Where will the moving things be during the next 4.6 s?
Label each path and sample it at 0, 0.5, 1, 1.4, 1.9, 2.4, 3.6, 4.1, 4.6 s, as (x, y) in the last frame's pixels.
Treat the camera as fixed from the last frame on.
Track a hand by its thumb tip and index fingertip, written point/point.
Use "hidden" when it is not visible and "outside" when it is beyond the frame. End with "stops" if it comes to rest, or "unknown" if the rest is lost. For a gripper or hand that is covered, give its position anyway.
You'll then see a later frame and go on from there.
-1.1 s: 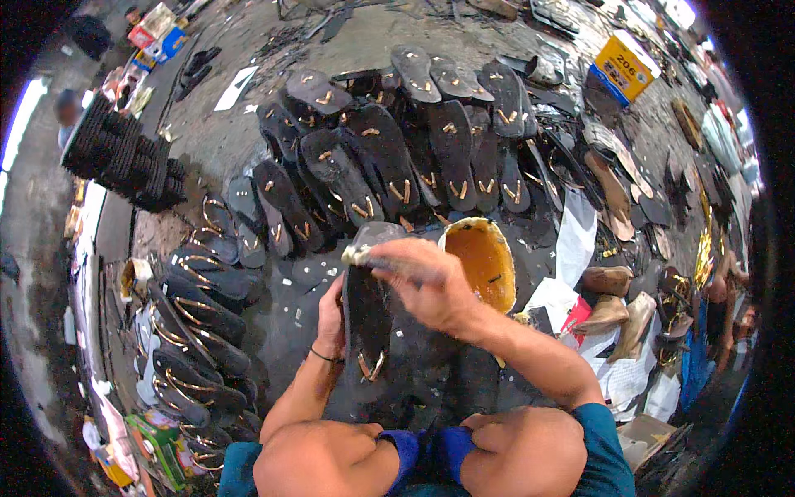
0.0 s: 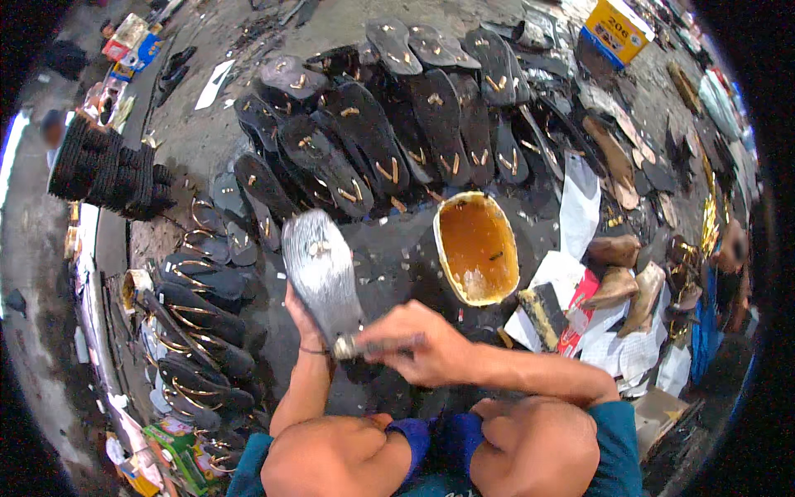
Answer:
glue brush with wooden handle: (383, 345) (522, 276) (399, 233) (419, 316) (389, 365) (527, 289) (550, 297) (478, 259) (435, 182)
black sandal with gold straps: (323, 281) (349, 333) (367, 254) (337, 237) (377, 238) (482, 130) (497, 136) stops
black sandal with gold straps: (234, 219) (234, 219) (234, 219) (234, 219) (234, 219) (234, 219) (239, 255) (374, 296) (387, 307)
left hand: (292, 275)/(319, 254) (309, 335)/(333, 328) (328, 265)/(371, 257) (317, 249)/(345, 252) (344, 249)/(378, 243) (457, 153)/(454, 133) (277, 297)/(254, 274) (404, 309)/(383, 275) (337, 277)/(371, 260)
right hand: (382, 348)/(370, 335) (518, 289)/(523, 272) (381, 265)/(373, 240) (395, 348)/(364, 328) (391, 350)/(358, 329) (503, 301)/(506, 284) (530, 311)/(541, 305) (457, 280)/(452, 262) (421, 221)/(417, 206)

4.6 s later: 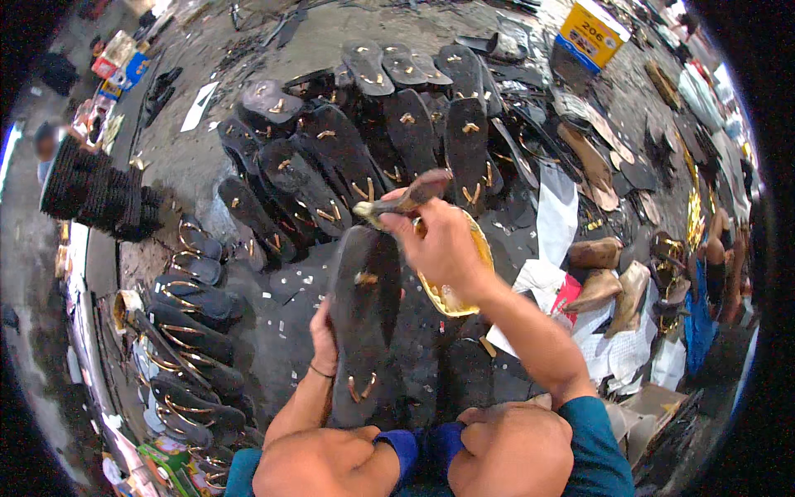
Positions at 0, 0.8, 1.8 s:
glue brush with wooden handle: (402, 200) (377, 294) (416, 255)
black sandal with gold straps: (364, 323) (320, 306) (332, 244)
left hand: (316, 296)/(349, 278) (266, 294)/(299, 264) (312, 255)/(341, 245)
right hand: (390, 238)/(387, 224) (367, 311)/(356, 294) (393, 279)/(388, 253)

